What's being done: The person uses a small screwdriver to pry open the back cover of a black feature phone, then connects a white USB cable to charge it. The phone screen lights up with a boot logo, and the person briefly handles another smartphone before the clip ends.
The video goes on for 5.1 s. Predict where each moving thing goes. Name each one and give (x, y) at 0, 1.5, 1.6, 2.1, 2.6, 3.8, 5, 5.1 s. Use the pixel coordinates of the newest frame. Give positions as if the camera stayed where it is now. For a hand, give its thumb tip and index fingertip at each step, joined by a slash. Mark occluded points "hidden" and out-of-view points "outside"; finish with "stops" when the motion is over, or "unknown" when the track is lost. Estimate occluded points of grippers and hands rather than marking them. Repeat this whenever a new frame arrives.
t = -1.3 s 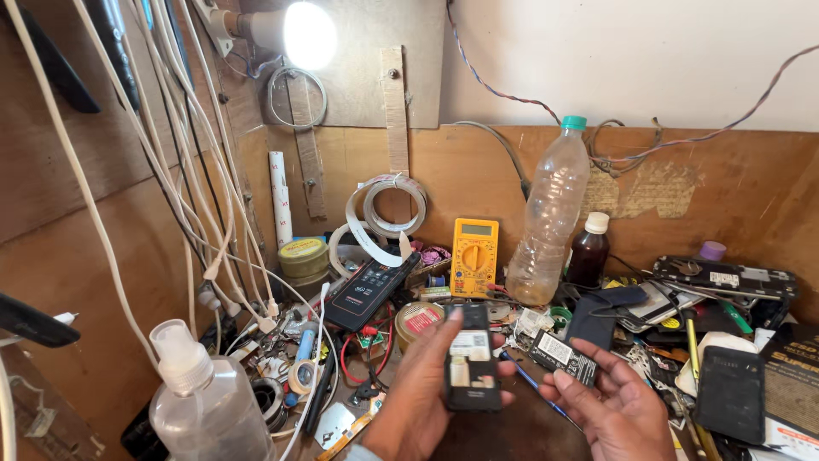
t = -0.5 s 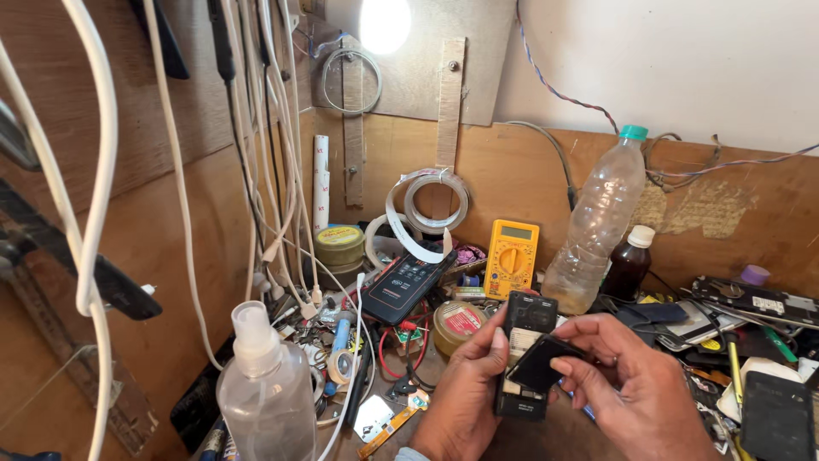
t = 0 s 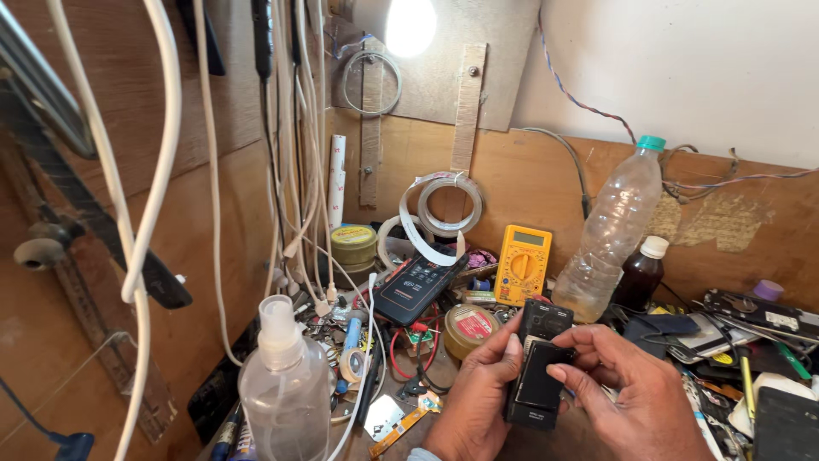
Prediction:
black feature phone: (539, 361) (518, 369) (513, 368) (516, 366) (457, 344) (499, 371) (512, 335) (515, 338)
black phone battery: (543, 375) (519, 379) (514, 377) (518, 376) (461, 361) (502, 386) hidden hidden
white USB cable: (367, 355) (367, 355) (367, 355) (367, 355) (367, 355) (564, 403) (557, 384) (558, 384)
left hand: (517, 336)/(535, 307) (521, 340)/(532, 329) (516, 339)/(527, 327) (527, 348)/(528, 324) (474, 327)/(452, 275) (510, 347)/(510, 321) (534, 331)/(530, 314) (534, 331)/(533, 315)
right hand: (556, 369)/(559, 340) (571, 380)/(570, 358) (565, 382)/(564, 360) (556, 385)/(557, 364) (495, 316)/(476, 310) (566, 349)/(532, 347) (529, 366)/(522, 353) (532, 370)/(525, 359)

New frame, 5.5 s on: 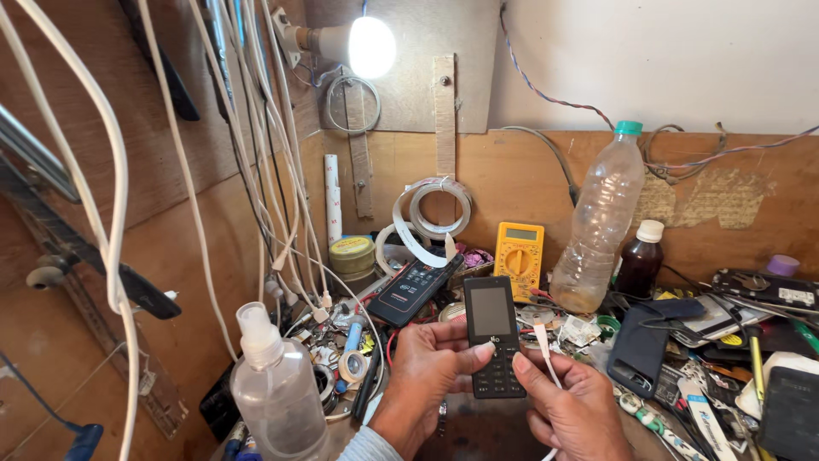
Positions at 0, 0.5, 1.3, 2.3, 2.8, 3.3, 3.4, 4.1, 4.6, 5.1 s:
black feature phone: (494, 337) (474, 324) (464, 317) (469, 307) (481, 323) (484, 330) (481, 334) (481, 325) (480, 318) (473, 311)
white USB cable: (553, 371) (555, 345) (507, 348) (496, 353) (515, 421) (513, 421) (513, 424) (505, 404) (503, 394) (500, 386)
white and green toothbrush: (655, 424) (655, 424) (655, 424) (655, 424) (655, 424) (655, 424) (655, 424) (623, 387) (578, 323) (532, 331)
left hand: (491, 348)/(489, 330) (478, 335)/(453, 295) (464, 315)/(439, 293) (466, 303)/(461, 291) (482, 308)/(472, 298) (479, 312)/(481, 312) (475, 313)/(481, 318) (465, 305)/(476, 316) (463, 301)/(472, 312) (454, 295)/(468, 306)
right hand: (521, 362)/(515, 358) (550, 337)/(527, 340) (513, 357)/(504, 351) (505, 363)/(514, 353) (690, 411)/(711, 414) (687, 414)/(700, 408) (645, 417)/(660, 409) (643, 404)/(650, 387) (597, 354)/(601, 320) (535, 364)/(545, 318)

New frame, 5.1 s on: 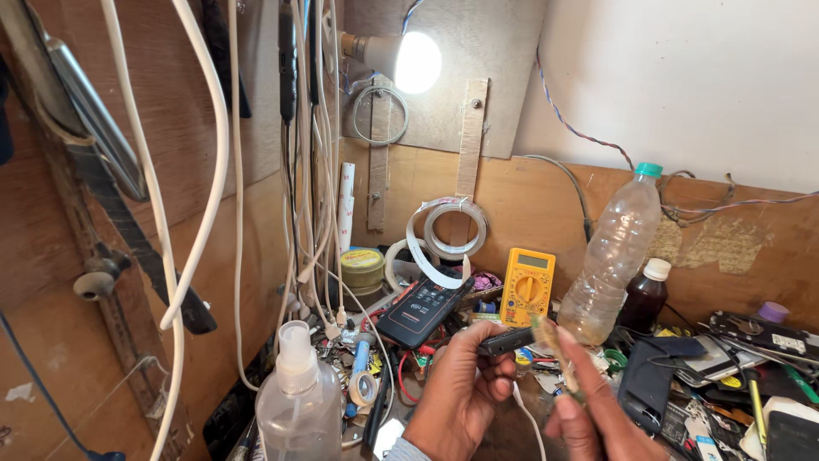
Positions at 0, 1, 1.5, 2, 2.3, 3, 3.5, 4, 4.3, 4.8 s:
black feature phone: (505, 341) (508, 343) (505, 350) (508, 347) (506, 343) (504, 351) (505, 350) (514, 358) (512, 355) (506, 356)
white USB cable: (532, 421) (535, 430) (537, 432) (536, 434) (536, 432) (538, 444) (541, 460) outside outside outside
white and green toothbrush: (563, 365) (576, 377) (550, 363) (523, 365) (583, 359) (528, 374) (545, 366) (537, 391) (564, 390) (536, 381)
left hand: (487, 322)/(499, 335) (491, 326)/(497, 336) (495, 331)/(502, 341) (493, 330)/(498, 339) (490, 329)/(495, 337) (492, 331)/(499, 339) stops
right hand: (565, 399)/(575, 352) (574, 422)/(566, 363) (554, 404)/(552, 357) (546, 409)/(546, 366) (566, 408)/(570, 357) (537, 409)/(537, 362) (549, 415)/(547, 363) (552, 429)/(552, 368) (550, 432)/(551, 374) (553, 418)/(560, 363)

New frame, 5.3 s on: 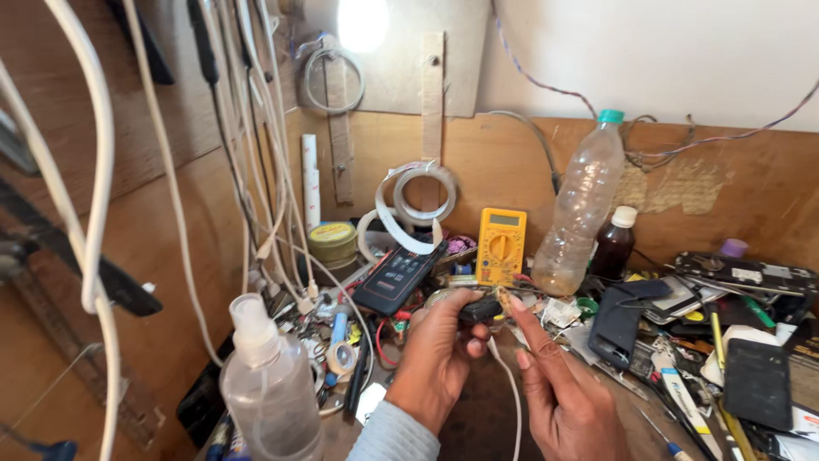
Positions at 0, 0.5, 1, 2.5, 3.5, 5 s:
white USB cable: (516, 397) (515, 400) (514, 443) (517, 411) (518, 399) (515, 390)
white and green toothbrush: (514, 320) (512, 329) (500, 340) (523, 337) (557, 329) (525, 321)
right hand: (514, 362)/(512, 313) (508, 357)/(510, 307) (517, 357)/(524, 306) (511, 370)/(518, 310) (540, 363)/(556, 306) (530, 353)/(523, 305)

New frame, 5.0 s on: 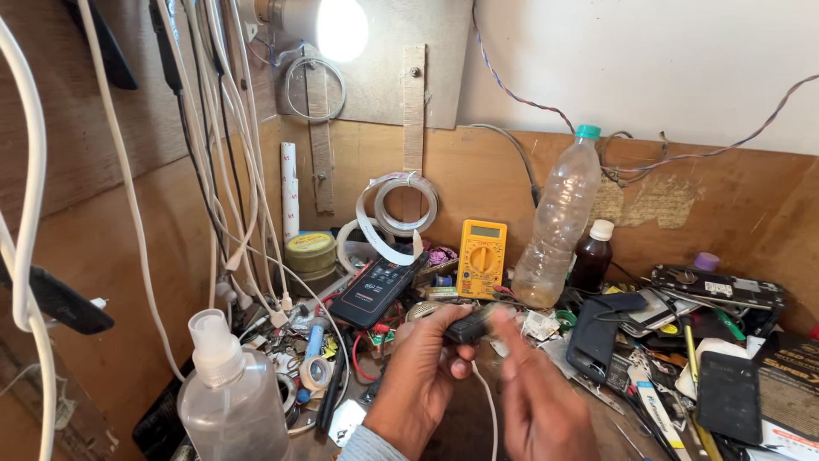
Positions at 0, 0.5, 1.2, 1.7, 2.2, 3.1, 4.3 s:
white USB cable: (491, 407) (491, 405) (491, 409) (487, 404) (491, 412) (493, 442) (494, 424)
white and green toothbrush: (500, 337) (480, 335) (535, 331) (473, 350) (515, 341) (484, 353) (491, 345)
right hand: (506, 369)/(499, 320) (504, 362)/(499, 315) (527, 353)/(535, 306) (499, 368)/(494, 320) (509, 360)/(517, 312) (484, 370)/(487, 321) (496, 367)/(493, 320)

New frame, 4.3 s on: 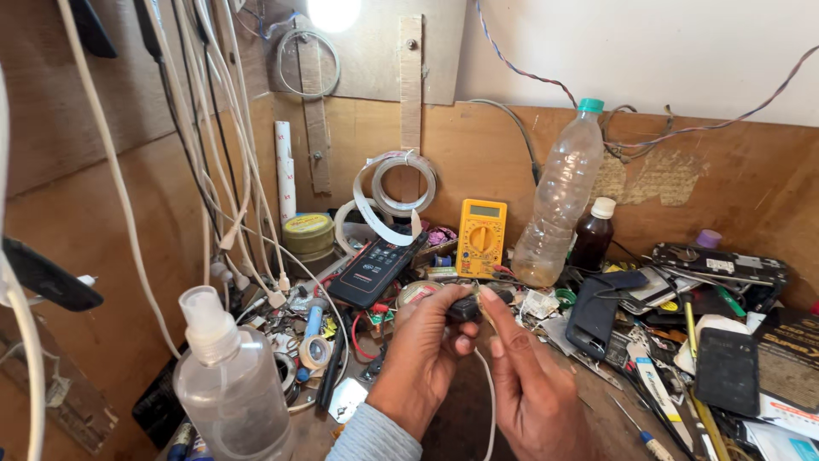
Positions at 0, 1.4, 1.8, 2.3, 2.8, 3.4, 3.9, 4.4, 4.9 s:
black feature phone: (468, 306) (468, 307) (472, 308) (427, 278) (429, 285) stops
white USB cable: (493, 400) (490, 395) (491, 400) (485, 387) (482, 351) (480, 309) (474, 311) stops
white and green toothbrush: (489, 320) (492, 324) (486, 321) (537, 357) (598, 399) stops
left hand: (460, 286)/(460, 295) (463, 287)/(465, 295) (463, 286)/(463, 293) (431, 262)/(414, 252) (442, 293)/(378, 247) (434, 279)/(417, 260) (434, 280)/(414, 263) (434, 278)/(413, 261) (435, 283)/(390, 264)
right hand: (494, 343)/(492, 296) (509, 346)/(511, 301) (506, 341)/(506, 291) (576, 336)/(593, 319) (484, 353)/(497, 352) (486, 314)/(480, 316) (480, 318)/(473, 320) (477, 319)/(481, 314) (471, 323)/(474, 316)

